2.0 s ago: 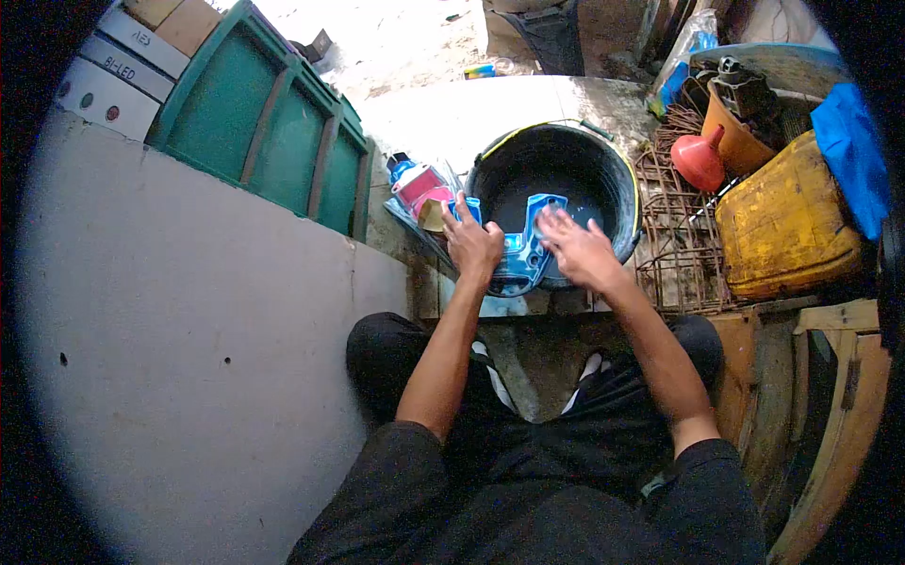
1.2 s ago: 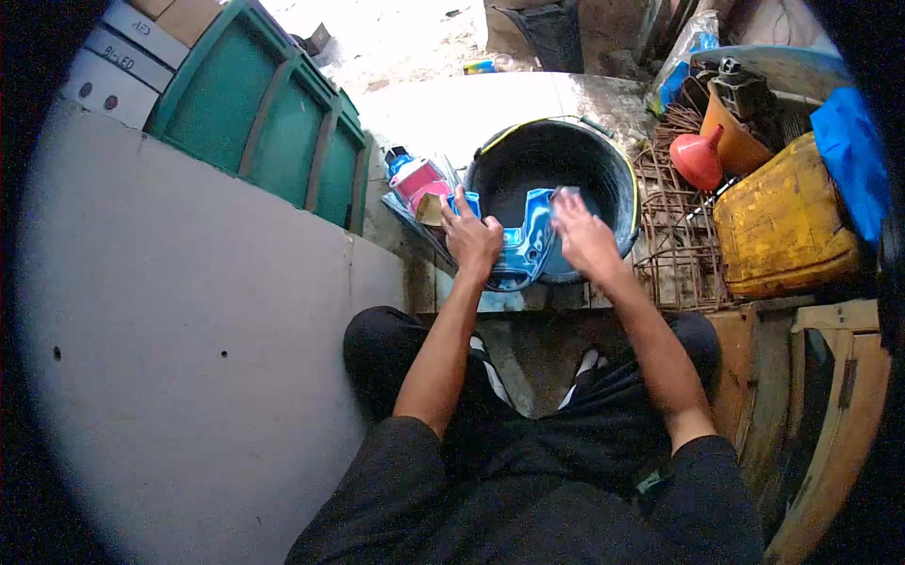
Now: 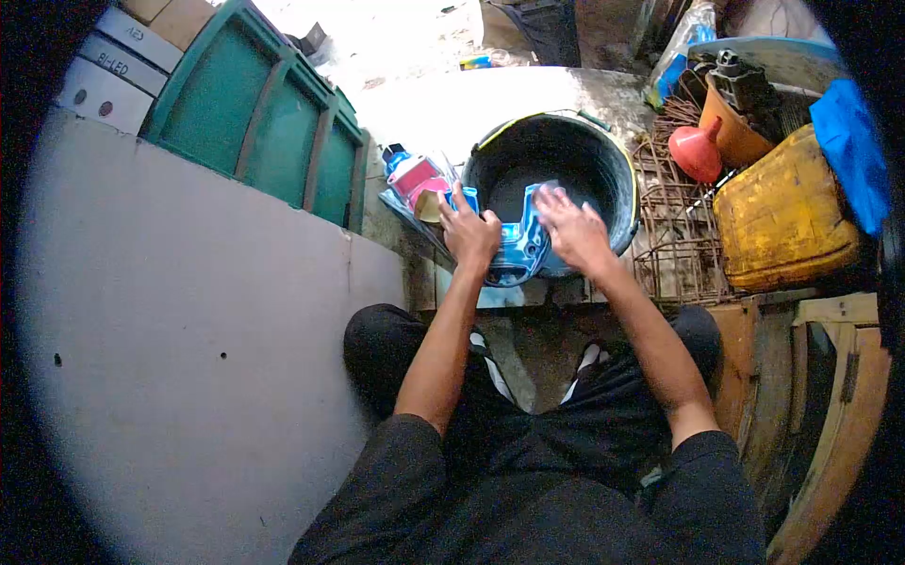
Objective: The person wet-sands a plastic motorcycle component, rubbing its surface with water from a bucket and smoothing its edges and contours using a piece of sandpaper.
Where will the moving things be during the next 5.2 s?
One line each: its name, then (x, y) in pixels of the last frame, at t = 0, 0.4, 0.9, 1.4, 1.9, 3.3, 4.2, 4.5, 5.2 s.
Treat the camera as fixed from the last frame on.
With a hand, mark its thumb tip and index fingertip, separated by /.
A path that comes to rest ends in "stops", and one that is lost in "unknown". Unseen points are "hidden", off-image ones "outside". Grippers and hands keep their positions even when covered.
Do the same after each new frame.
small gray piece of sandpaper: (549, 194) (560, 185) (549, 188) (538, 194) (526, 212) (551, 193) (560, 188) stops
right hand: (545, 222)/(539, 197) (554, 213)/(545, 191) (547, 219)/(537, 193) (544, 228)/(526, 200) (531, 237)/(518, 214) (546, 225)/(537, 204) (553, 215)/(547, 194) (550, 220)/(546, 199) (551, 208)/(556, 182)

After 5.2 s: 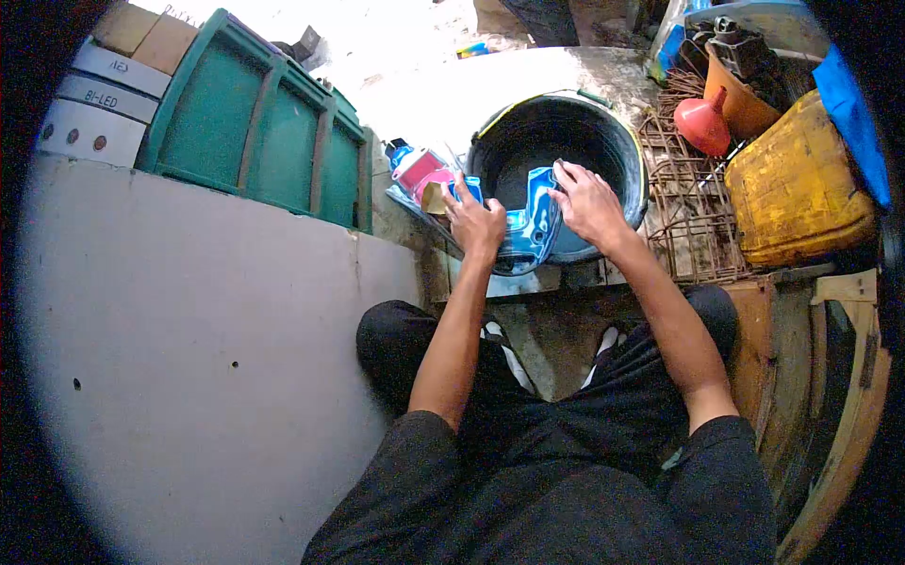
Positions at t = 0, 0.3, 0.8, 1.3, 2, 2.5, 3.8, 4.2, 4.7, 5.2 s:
small gray piece of sandpaper: (563, 174) (562, 178) (558, 181) (552, 194) (546, 198) hidden hidden hidden hidden hidden
right hand: (555, 191)/(559, 164) (551, 199)/(555, 173) (540, 204)/(552, 167) (536, 214)/(554, 180) (529, 224)/(545, 188) (538, 204)/(552, 174) (550, 192)/(563, 166) (546, 195)/(562, 168) (548, 193)/(562, 164) (526, 204)/(543, 170)

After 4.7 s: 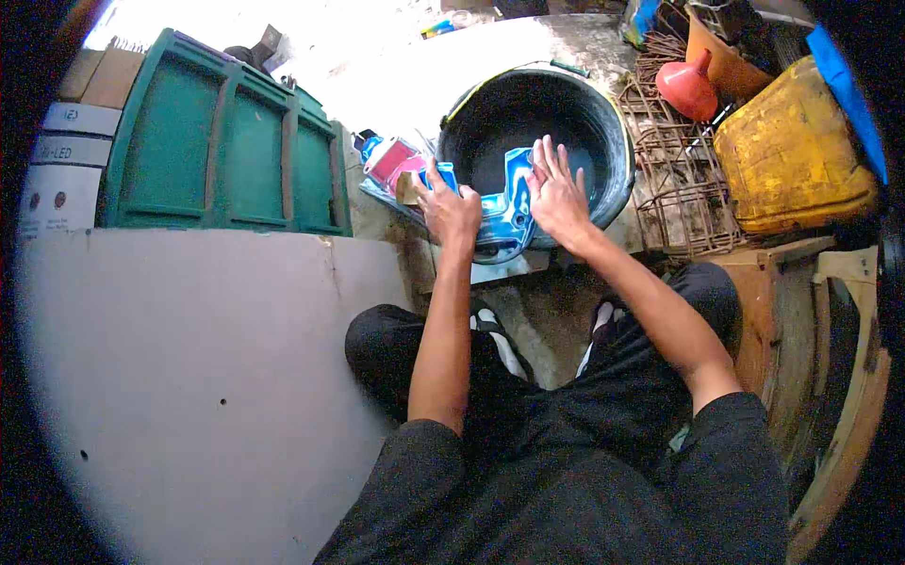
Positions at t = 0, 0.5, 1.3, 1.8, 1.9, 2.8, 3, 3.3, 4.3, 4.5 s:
small gray piece of sandpaper: hidden hidden (516, 155) (511, 159) (509, 160) (500, 167) (504, 161) (497, 172) (498, 210) (505, 189)
right hand: (527, 174)/(539, 141) (504, 189)/(519, 150) (513, 182)/(507, 149) (502, 207)/(490, 176) (509, 184)/(504, 151) (504, 186)/(491, 168) (503, 186)/(491, 172) (503, 188)/(492, 176) (509, 233)/(490, 217) (512, 216)/(494, 199)

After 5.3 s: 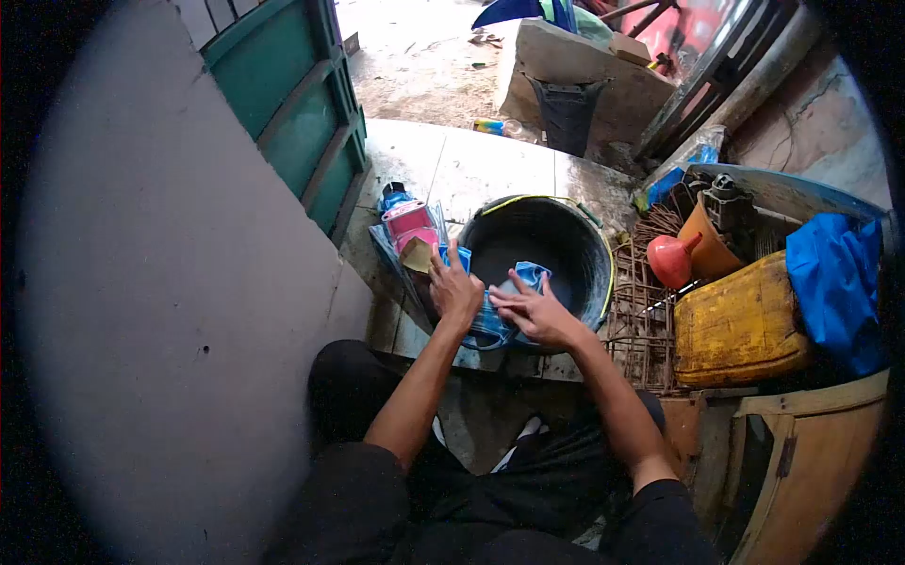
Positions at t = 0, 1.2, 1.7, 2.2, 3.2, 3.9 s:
left hand: (467, 274)/(451, 241) (467, 275)/(452, 241) (466, 274)/(452, 239) (467, 274)/(452, 240) (467, 274)/(453, 240) (463, 253)/(440, 230)

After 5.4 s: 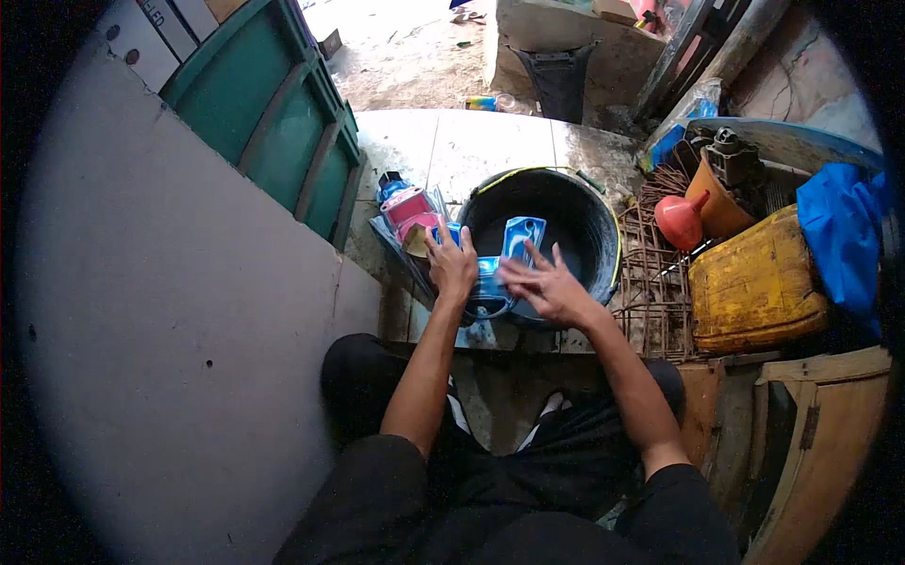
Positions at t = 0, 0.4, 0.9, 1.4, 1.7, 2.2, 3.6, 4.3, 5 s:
small gray piece of sandpaper: (511, 271) (513, 265) (513, 259) (513, 260) (520, 248) (512, 256) (506, 270) stops

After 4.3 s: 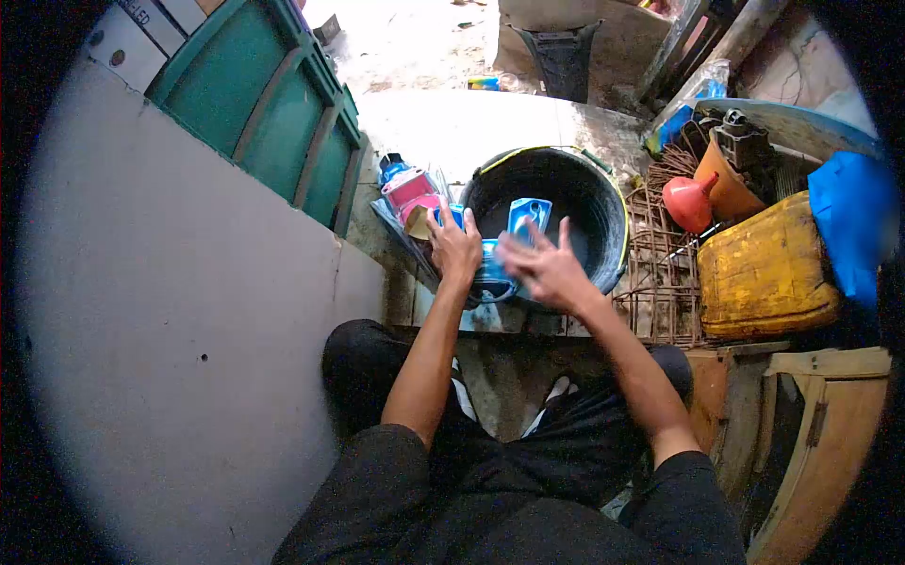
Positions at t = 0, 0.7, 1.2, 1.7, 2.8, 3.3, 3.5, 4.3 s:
small gray piece of sandpaper: (508, 250) (512, 248) (508, 259) (507, 257) (506, 252) (506, 263) (528, 233) (501, 271)
right hand: (510, 278)/(495, 256) (522, 270)/(501, 249) (519, 274)/(502, 255) (517, 270)/(502, 255) (516, 264)/(503, 243) (517, 280)/(502, 258) (518, 263)/(511, 240) (514, 281)/(497, 265)

